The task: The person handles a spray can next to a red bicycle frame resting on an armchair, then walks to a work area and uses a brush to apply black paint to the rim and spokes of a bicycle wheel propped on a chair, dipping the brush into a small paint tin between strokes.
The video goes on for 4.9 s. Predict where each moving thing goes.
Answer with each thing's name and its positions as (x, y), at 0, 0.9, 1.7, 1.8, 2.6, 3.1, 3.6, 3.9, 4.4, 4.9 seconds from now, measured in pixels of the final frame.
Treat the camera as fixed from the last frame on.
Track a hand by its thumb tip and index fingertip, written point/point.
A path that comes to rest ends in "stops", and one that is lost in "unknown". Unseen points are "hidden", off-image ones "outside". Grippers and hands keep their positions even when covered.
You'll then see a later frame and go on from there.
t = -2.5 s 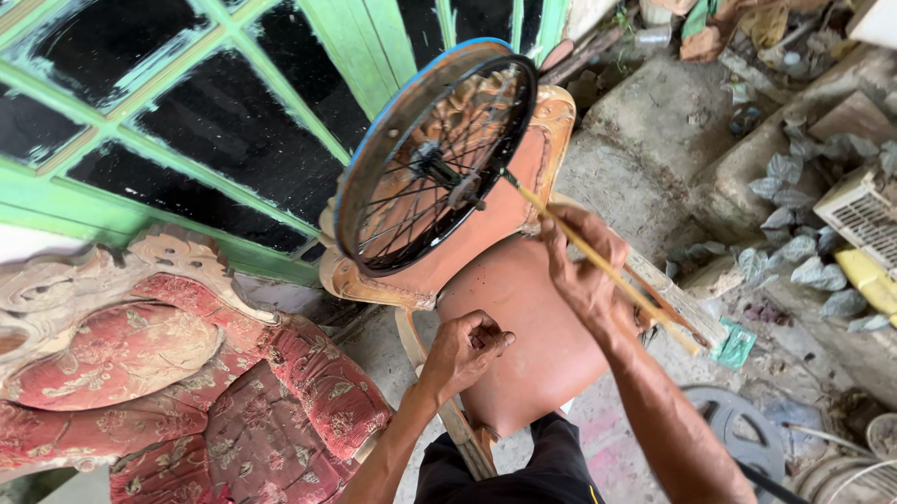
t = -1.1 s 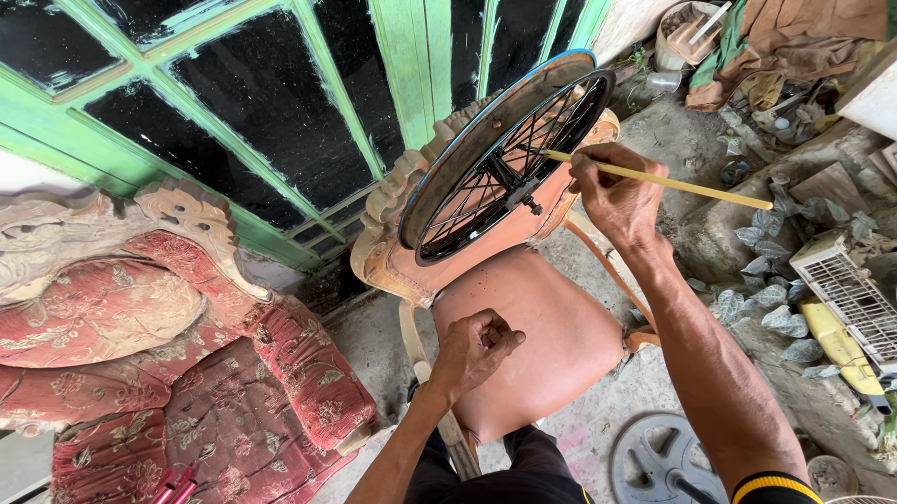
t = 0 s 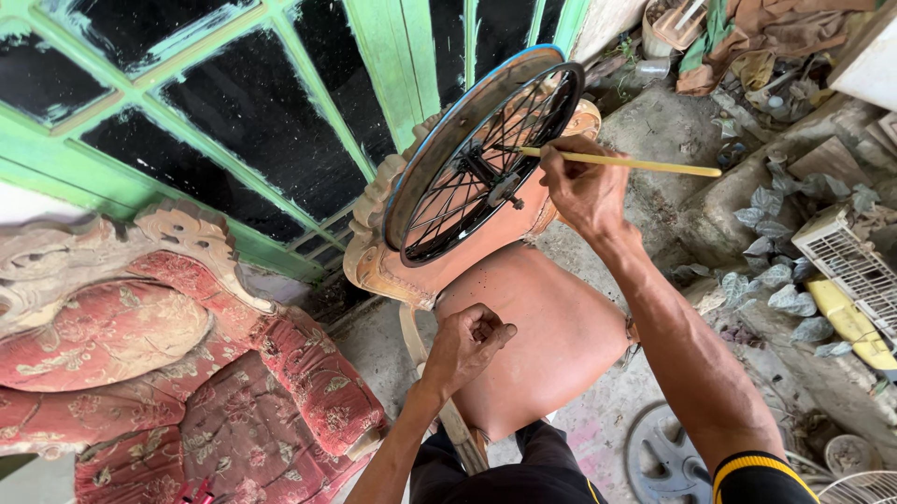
long yellow-handled paintbrush: (608, 161) (600, 324) (539, 340) (543, 344) (580, 374) (618, 312) (590, 184) (612, 249) (603, 321) (659, 186)
left hand: (514, 331)/(500, 335) (525, 349)/(510, 349) (501, 357)/(487, 356) (504, 359)/(488, 358) (524, 360)/(518, 359) (528, 370)/(515, 367) (514, 365)/(503, 361) (514, 367)/(501, 363) (538, 366)/(531, 365) (535, 352)/(525, 348)
right hand: (554, 146)/(551, 149) (561, 290)/(558, 282) (508, 318)/(506, 303) (513, 321)/(511, 308) (557, 352)/(556, 337) (599, 283)/(604, 269) (586, 176)/(587, 147) (603, 223)/(604, 209) (586, 297)/(589, 289) (624, 150)/(624, 137)

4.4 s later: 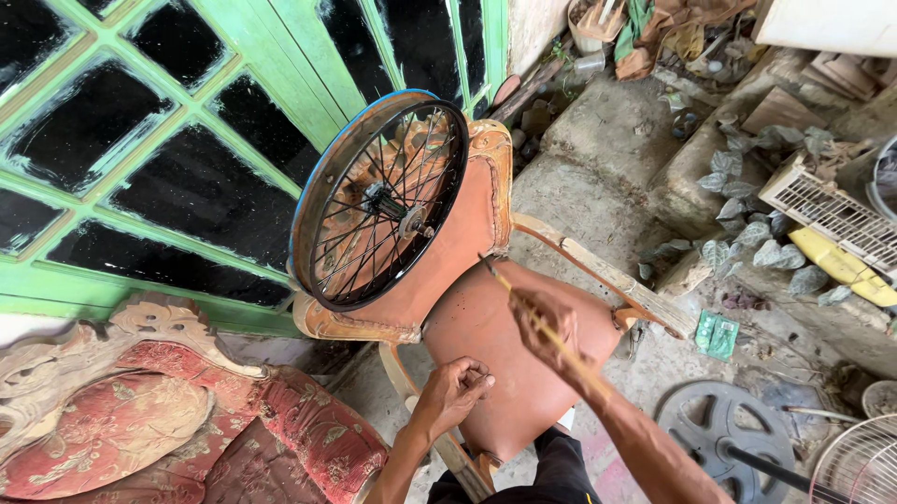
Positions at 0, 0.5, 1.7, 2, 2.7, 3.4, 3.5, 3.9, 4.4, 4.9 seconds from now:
long yellow-handled paintbrush: (541, 323) (539, 189) (531, 153) (535, 160) (550, 197) (550, 246) (549, 253) (559, 280) (545, 293) (521, 317)
left hand: (492, 380)/(487, 380) (483, 368)/(476, 365) (479, 351)/(474, 351) (480, 352)/(474, 350) (471, 356)/(466, 353) (496, 361)/(491, 364) (501, 359)/(496, 363) (512, 340)/(510, 344) (519, 332)/(517, 337) (489, 338)/(490, 342)
right hand: (519, 303)/(522, 295) (500, 163)/(496, 152) (492, 133)/(487, 130) (498, 135)/(490, 135) (511, 167)/(508, 160) (515, 216)/(514, 210) (515, 226)/(513, 218) (529, 256)/(528, 246) (519, 279)/(517, 269) (484, 300)/(481, 290)

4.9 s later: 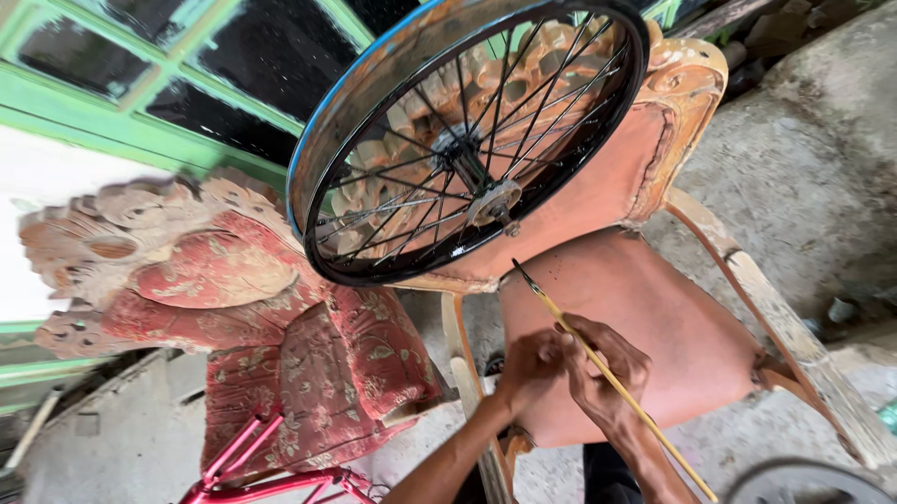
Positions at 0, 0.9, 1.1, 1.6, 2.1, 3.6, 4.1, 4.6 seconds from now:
long yellow-handled paintbrush: (612, 379) (586, 384) (583, 383) (577, 373) (559, 382) (510, 451) (514, 452) (516, 454)
left hand: (567, 352)/(566, 356) (511, 315)/(506, 340) (506, 315)/(498, 345) (493, 309)/(488, 338) (488, 304)/(486, 329) (346, 261)/(341, 242) (341, 244)/(346, 241) (339, 245)/(347, 240)
right hand: (570, 332)/(571, 315) (537, 337)/(543, 325) (534, 335)/(542, 321) (534, 323)/(537, 314) (510, 331)/(515, 319) (440, 370)/(449, 349) (449, 376)/(457, 355) (450, 380)/(459, 358)

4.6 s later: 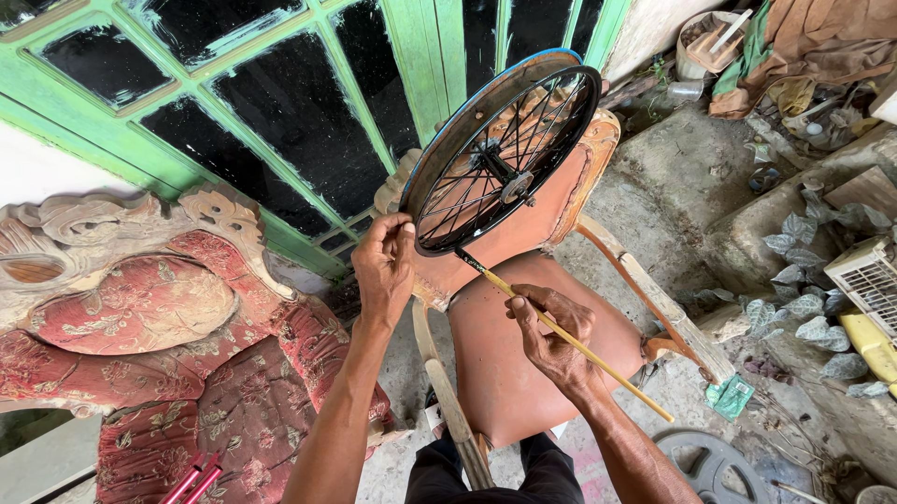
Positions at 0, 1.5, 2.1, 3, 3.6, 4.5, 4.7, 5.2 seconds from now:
long yellow-handled paintbrush: (563, 335) (548, 340) (536, 342) (553, 338) (559, 337) (562, 348) (558, 372) (636, 439)
left hand: (411, 226)/(413, 224) (450, 286)/(452, 289) (456, 289)/(464, 313) (462, 286)/(482, 314) (477, 285)/(491, 315) (479, 286)/(492, 316) (483, 295)/(493, 323) (565, 341)/(565, 368)
right hand: (516, 297)/(514, 288) (512, 306)/(510, 294) (500, 308)/(501, 295) (519, 308)/(517, 297) (526, 306)/(525, 297) (531, 314)/(532, 302) (533, 330)/(538, 319) (611, 395)/(618, 379)

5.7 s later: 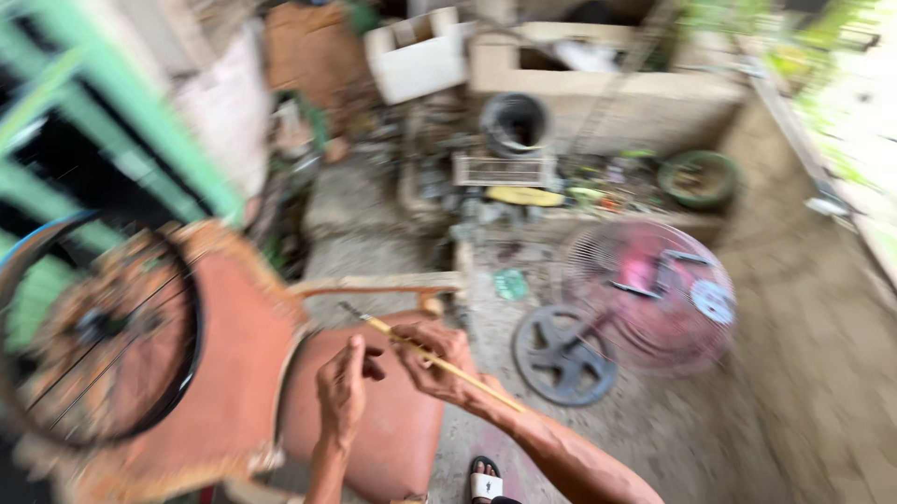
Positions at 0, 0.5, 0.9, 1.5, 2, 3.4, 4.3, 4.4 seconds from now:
long yellow-handled paintbrush: (432, 357) (521, 442) (595, 472) (608, 468) (569, 466) (561, 419) (575, 389) (566, 378)
left hand: (354, 340)/(380, 360) (453, 371)/(466, 401) (520, 385)/(532, 413) (559, 414)/(565, 436) (526, 427)/(529, 434) (567, 411)/(555, 412) (551, 413)/(544, 410) (550, 407)/(543, 403)
right hand: (397, 345)/(396, 332) (487, 409)/(490, 390) (567, 431)/(572, 415) (581, 440)/(585, 420) (544, 447)/(543, 423) (575, 450)/(562, 452) (574, 414)/(570, 415) (567, 410)/(564, 411)

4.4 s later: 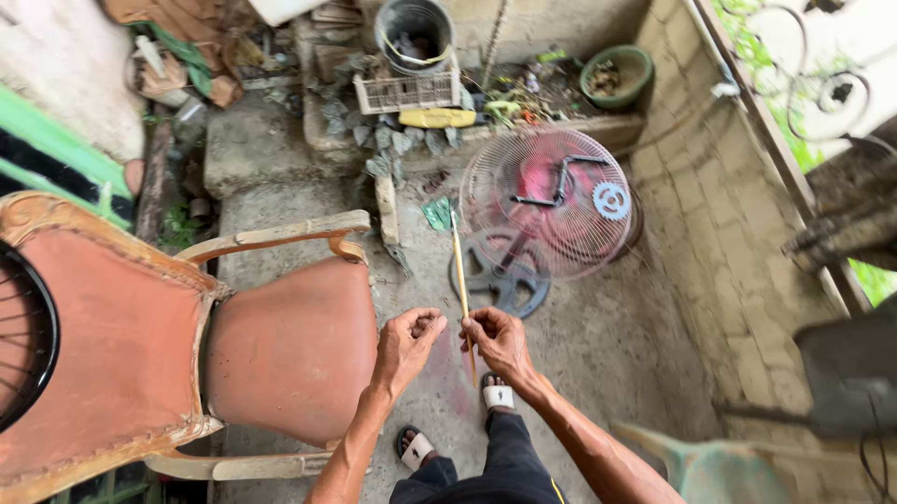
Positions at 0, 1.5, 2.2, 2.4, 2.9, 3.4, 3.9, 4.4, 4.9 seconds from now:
long yellow-handled paintbrush: (462, 291) (428, 282) (390, 315) (378, 327) (349, 359) (243, 401) (176, 414) (88, 355) (55, 361)
left hand: (442, 321)/(438, 319) (433, 272)/(430, 277) (392, 297)/(388, 308) (380, 307)/(375, 318) (349, 343)/(341, 358) (207, 425)/(216, 435) (156, 420)/(142, 421) (87, 372)/(74, 374) (36, 381)/(33, 367)
right hand: (465, 321)/(465, 323) (445, 276)/(439, 273) (403, 304)/(370, 282) (389, 317)/(352, 297) (350, 362)/(318, 338) (220, 414)/(198, 407) (157, 416)/(127, 415) (52, 369)/(33, 361) (8, 374)/(1, 360)

